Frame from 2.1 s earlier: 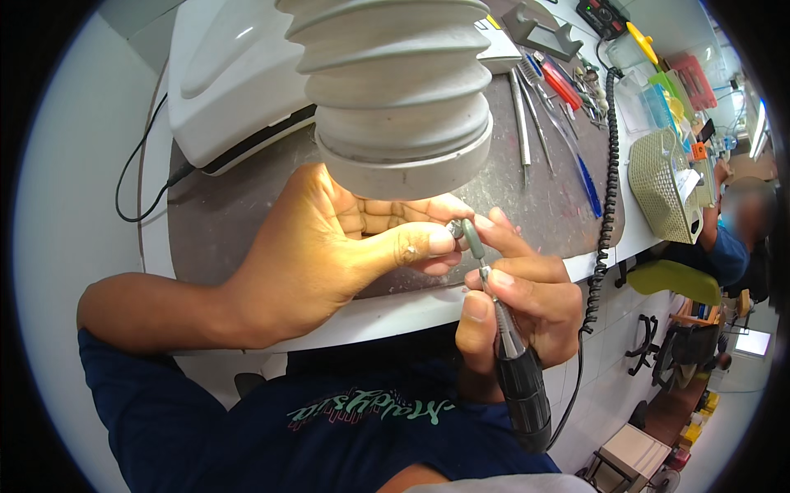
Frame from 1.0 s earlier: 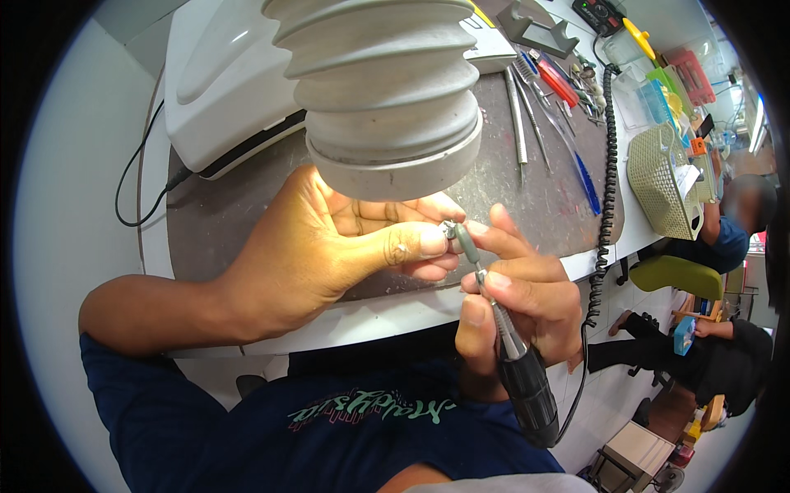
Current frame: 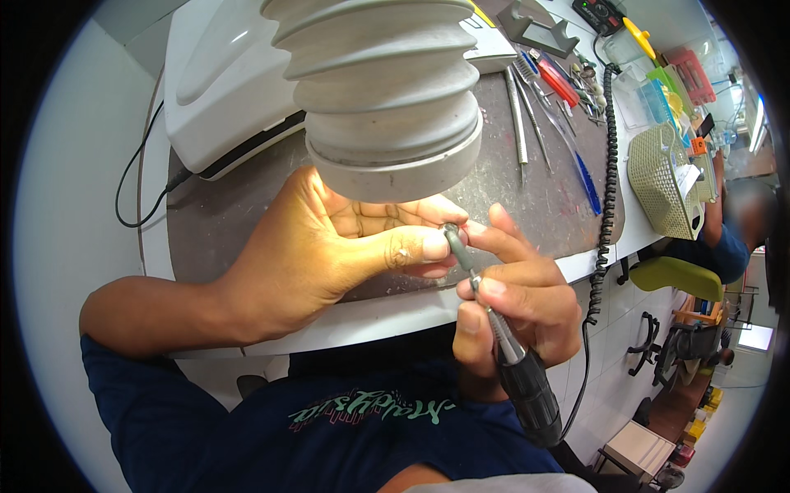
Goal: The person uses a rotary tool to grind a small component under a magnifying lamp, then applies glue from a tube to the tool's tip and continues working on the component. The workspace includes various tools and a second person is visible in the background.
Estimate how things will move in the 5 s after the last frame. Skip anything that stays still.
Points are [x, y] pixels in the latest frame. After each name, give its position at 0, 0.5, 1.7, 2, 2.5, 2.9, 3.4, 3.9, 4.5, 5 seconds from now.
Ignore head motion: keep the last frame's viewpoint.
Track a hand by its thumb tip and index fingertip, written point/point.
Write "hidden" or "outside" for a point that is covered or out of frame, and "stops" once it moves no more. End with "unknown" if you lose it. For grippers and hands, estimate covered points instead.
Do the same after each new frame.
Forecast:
right hand: [448, 294]/[492, 278] [453, 292]/[497, 275] [451, 288]/[497, 271] [453, 292]/[499, 276] [448, 296]/[486, 278] [457, 297]/[493, 272] [458, 299]/[491, 274] [440, 313]/[485, 295] [453, 289]/[493, 274] [455, 291]/[497, 277]

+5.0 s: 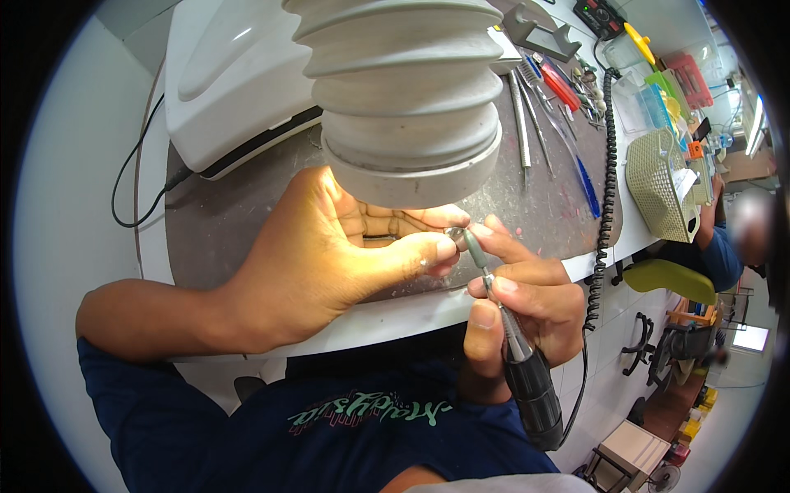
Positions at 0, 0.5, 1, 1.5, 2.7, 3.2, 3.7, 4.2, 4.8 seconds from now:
right hand: [460, 295]/[501, 281] [455, 292]/[494, 279] [455, 289]/[495, 279] [464, 290]/[503, 280] [458, 288]/[496, 277] [467, 287]/[506, 276] [456, 297]/[497, 284] [444, 311]/[488, 300] [451, 319]/[496, 303]

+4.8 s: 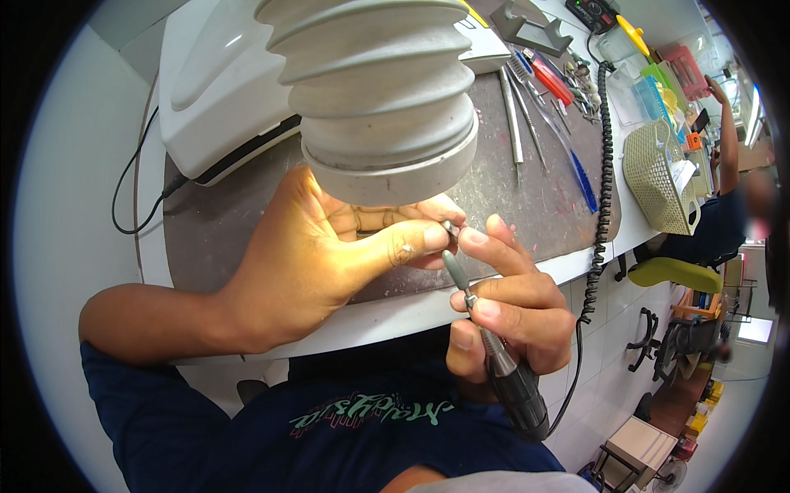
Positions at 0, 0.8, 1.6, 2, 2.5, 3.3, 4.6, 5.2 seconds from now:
black rotary handpiece with green bit: [500, 359] [507, 347] [501, 349] [505, 345] stops
left hand: [432, 237]/[440, 207] [427, 238]/[436, 214] [429, 239]/[438, 218] [432, 237]/[440, 219] [428, 241]/[436, 223] stops
right hand: [442, 316]/[486, 299] [447, 293]/[490, 279] [438, 288]/[481, 278] [450, 296]/[485, 273] [445, 289]/[483, 272] stops

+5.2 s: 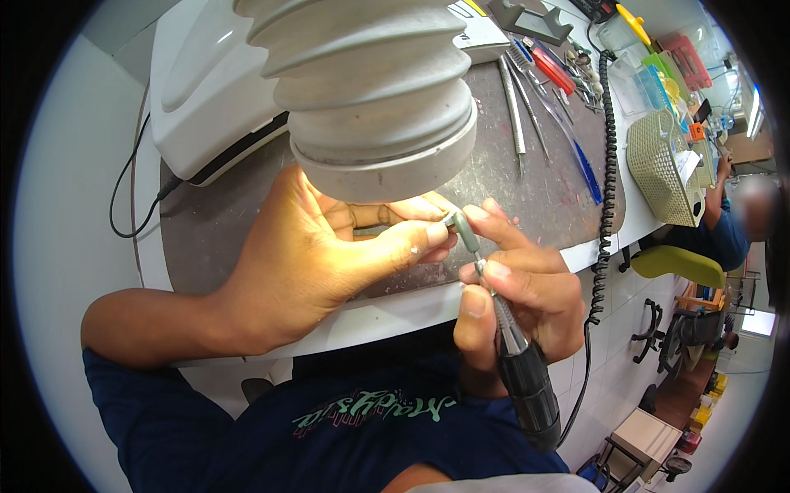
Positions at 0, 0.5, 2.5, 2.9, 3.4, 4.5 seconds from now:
left hand: [427, 231]/[433, 218] [426, 233]/[424, 218] [425, 242]/[424, 222] [427, 242]/[441, 196] stops

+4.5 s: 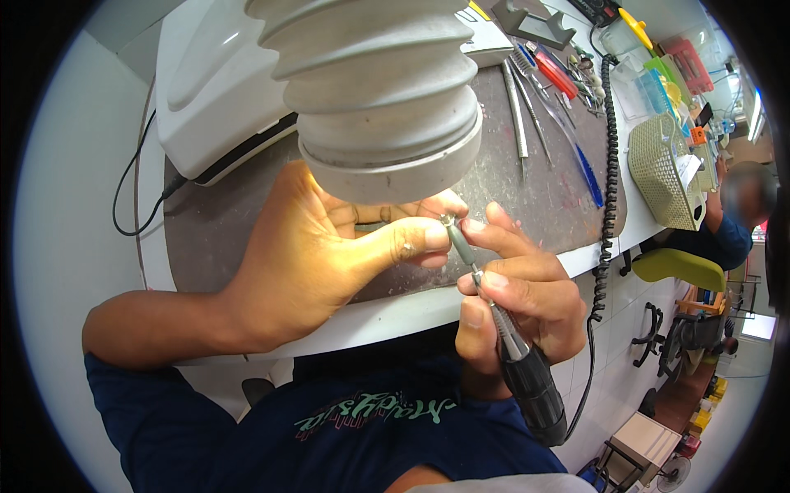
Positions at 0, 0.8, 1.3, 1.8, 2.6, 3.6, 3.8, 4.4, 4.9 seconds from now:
black rotary handpiece with green bit: [515, 348] [513, 346] [498, 354] [520, 349] stops
left hand: [433, 229]/[443, 201] [434, 233]/[443, 206] [431, 222]/[447, 195] [431, 239]/[435, 211] [434, 244]/[433, 222] [435, 242]/[433, 228] [435, 242]/[433, 228] [437, 242]/[427, 226] [435, 242]/[427, 222]
right hand: [448, 290]/[492, 276] [455, 297]/[492, 274] [433, 305]/[476, 293] [458, 290]/[504, 275] [456, 287]/[495, 271] [454, 292]/[496, 273] [454, 292]/[495, 273] [467, 307]/[502, 273] [455, 295]/[495, 275]

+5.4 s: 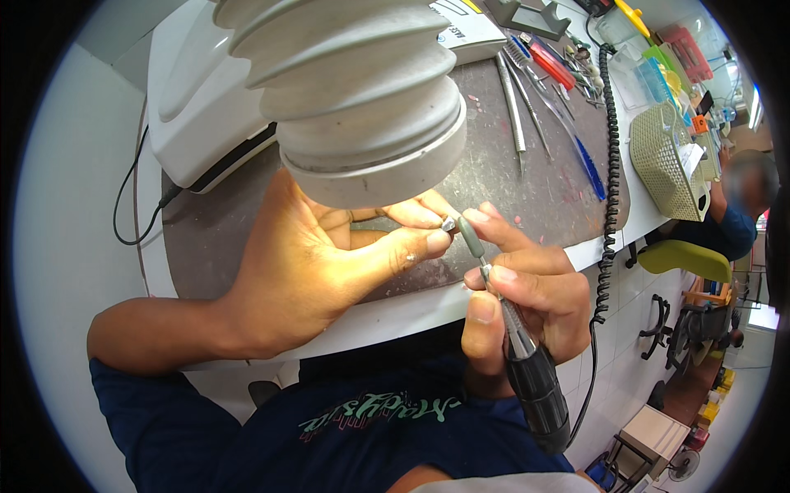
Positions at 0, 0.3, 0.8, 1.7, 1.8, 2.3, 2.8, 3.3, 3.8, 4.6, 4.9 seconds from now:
black rotary handpiece with green bit: [521, 346] [518, 345] [516, 348] [519, 346] [510, 350] [513, 343] [504, 350] [496, 360] [522, 344] [522, 342] [530, 342]
left hand: [433, 242]/[423, 221] [428, 243]/[422, 225] [430, 242]/[424, 227] [427, 219]/[439, 193] [425, 215]/[438, 195] [427, 233]/[429, 209] [428, 233]/[431, 205] [428, 223]/[442, 199] [431, 225]/[446, 205] [431, 226]/[447, 205] [434, 231]/[443, 203]
right hand: [454, 288]/[498, 267] [451, 288]/[489, 271] [462, 301]/[494, 270] [453, 297]/[499, 278] [445, 303]/[493, 286] [449, 282]/[491, 269] [442, 291]/[486, 279] [429, 315]/[468, 304] [456, 290]/[506, 271] [451, 294]/[498, 275] [462, 293]/[514, 271]

